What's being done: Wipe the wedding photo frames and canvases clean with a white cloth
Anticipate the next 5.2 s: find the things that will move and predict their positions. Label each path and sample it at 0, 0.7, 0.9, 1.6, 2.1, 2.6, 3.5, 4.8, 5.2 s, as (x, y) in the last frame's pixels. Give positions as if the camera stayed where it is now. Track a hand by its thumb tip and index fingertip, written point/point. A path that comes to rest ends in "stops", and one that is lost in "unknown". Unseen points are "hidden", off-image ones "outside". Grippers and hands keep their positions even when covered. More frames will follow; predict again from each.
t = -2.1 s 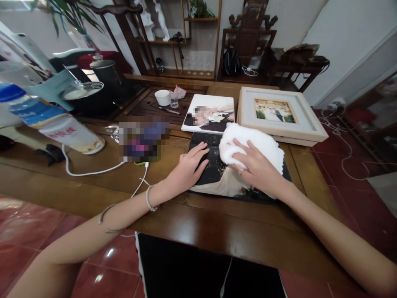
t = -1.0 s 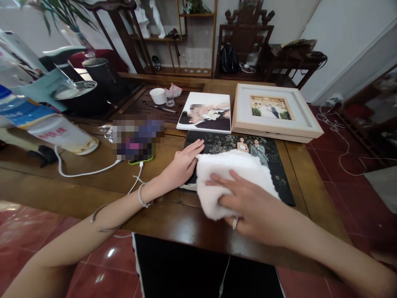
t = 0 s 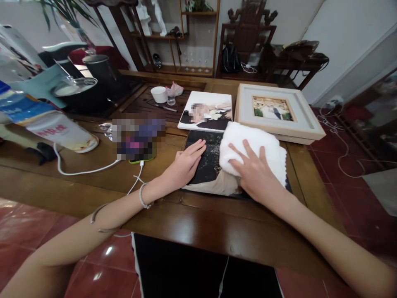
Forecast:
white cloth: (252, 152) (254, 151) (239, 170) (230, 163) (249, 152) (220, 137) (278, 172) (256, 195) (253, 149)
left hand: (199, 158)/(209, 147) (199, 158)/(210, 147) (199, 158)/(210, 148) (199, 151)/(204, 134) (204, 160)/(210, 151) (204, 159)/(211, 151) (202, 160)/(209, 148) stops
right hand: (248, 175)/(226, 164) (249, 172)/(229, 159) (234, 197)/(214, 190) (229, 187)/(209, 185) (254, 173)/(232, 170) (222, 148)/(214, 149) (289, 201)/(264, 190) (266, 229)/(236, 220) (250, 169)/(230, 161)

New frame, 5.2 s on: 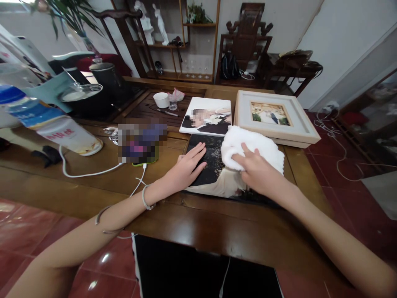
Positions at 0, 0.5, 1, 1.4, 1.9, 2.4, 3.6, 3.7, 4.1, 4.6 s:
white cloth: (252, 151) (242, 172) (241, 193) (245, 148) (226, 191) (226, 143) (275, 169) (275, 158) (251, 195) (251, 177)
left hand: (204, 164)/(210, 149) (201, 162)/(209, 149) (201, 162)/(208, 149) (200, 162)/(209, 150) (197, 149)/(204, 139) (205, 163)/(211, 157) (205, 163)/(210, 157) (204, 163)/(209, 157) (205, 164)/(210, 153) (205, 163)/(210, 151)
right hand: (249, 171)/(230, 164) (245, 199)/(220, 188) (231, 221)/(214, 210) (242, 167)/(224, 157) (227, 220)/(208, 223) (222, 157)/(206, 154) (286, 197)/(262, 186) (279, 177)/(261, 170) (242, 226)/(221, 215) (250, 207)/(229, 198)

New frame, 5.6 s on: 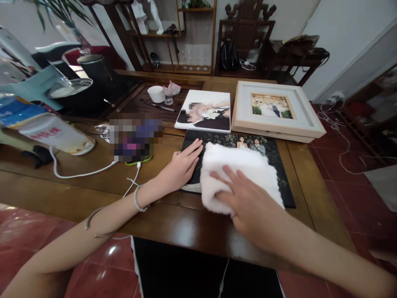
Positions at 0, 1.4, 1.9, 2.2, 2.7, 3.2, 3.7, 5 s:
white cloth: (239, 177) (216, 184) (240, 145) (208, 136) (283, 154) (276, 163) (261, 204) (242, 159)
left hand: (197, 159)/(207, 146) (188, 141)/(196, 133) (202, 162)/(211, 150) (203, 161)/(211, 154) (203, 161)/(210, 149) stops
right hand: (237, 208)/(211, 197) (224, 212)/(201, 215) (244, 155)/(235, 157) (210, 142)/(198, 148) (293, 182)/(280, 179) (294, 190)/(275, 189) (284, 252)/(245, 242) (237, 186)/(216, 176)

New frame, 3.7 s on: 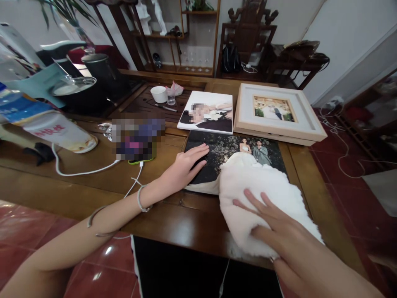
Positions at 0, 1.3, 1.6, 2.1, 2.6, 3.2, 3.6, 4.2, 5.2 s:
white cloth: (264, 205) (245, 161) (242, 205) (240, 154) (247, 154) (243, 144) (289, 178) (281, 153) (247, 210)
left hand: (205, 162)/(212, 150) (203, 161)/(213, 150) (201, 162)/(212, 150) (201, 152)/(207, 136) (205, 161)/(213, 148) (204, 164)/(215, 152) (204, 162)/(210, 149) stops
right hand: (287, 254)/(248, 243) (240, 187)/(219, 177) (242, 242)/(215, 231) (237, 179)/(217, 170) (256, 178)/(235, 176) (251, 162)/(242, 163) (299, 214)/(276, 202) (285, 177)/(266, 169) (244, 252)/(219, 235)

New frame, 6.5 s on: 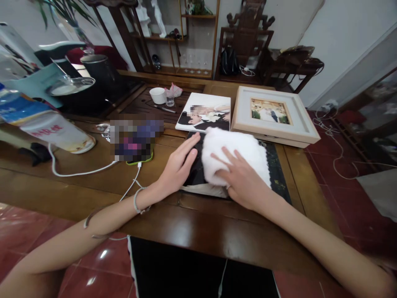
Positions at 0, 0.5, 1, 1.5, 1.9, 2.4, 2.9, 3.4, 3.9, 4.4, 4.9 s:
white cloth: (236, 158) (247, 162) (215, 138) (291, 172) (275, 165) (261, 201) (254, 153) (243, 166) (237, 196) (244, 150) (240, 188)
left hand: (197, 151)/(204, 137) (206, 164)/(211, 153) (206, 164)/(211, 157) (203, 164)/(210, 151) (202, 163)/(209, 150) (202, 163)/(210, 151) (202, 163)/(210, 151) (202, 163)/(210, 151) (201, 163)/(209, 151) (202, 161)/(211, 148) (203, 158)/(211, 150)
right hand: (234, 183)/(214, 176) (263, 185)/(240, 183) (215, 154)/(205, 155) (294, 203)/(274, 189) (288, 193)/(264, 183) (281, 241)/(243, 232) (255, 173)/(235, 167) (247, 189)/(224, 182) (229, 235)/(208, 218) (239, 171)/(219, 160) (262, 212)/(239, 220)

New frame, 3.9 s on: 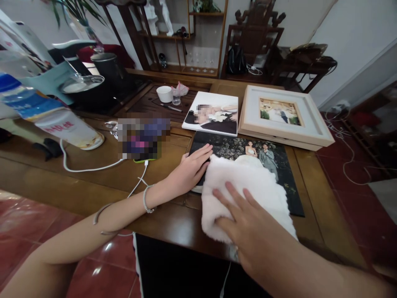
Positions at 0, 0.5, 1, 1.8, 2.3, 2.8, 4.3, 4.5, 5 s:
white cloth: (244, 199) (253, 152) (249, 192) (247, 147) (289, 208) (282, 154) (248, 146) (250, 178) (250, 153)
right hand: (236, 239)/(214, 220) (247, 173)/(227, 161) (272, 217)/(248, 224) (252, 165)/(241, 166) (303, 252)/(266, 230) (293, 176)/(272, 169) (246, 167)/(226, 158) (247, 210)/(222, 199) (259, 174)/(235, 169)

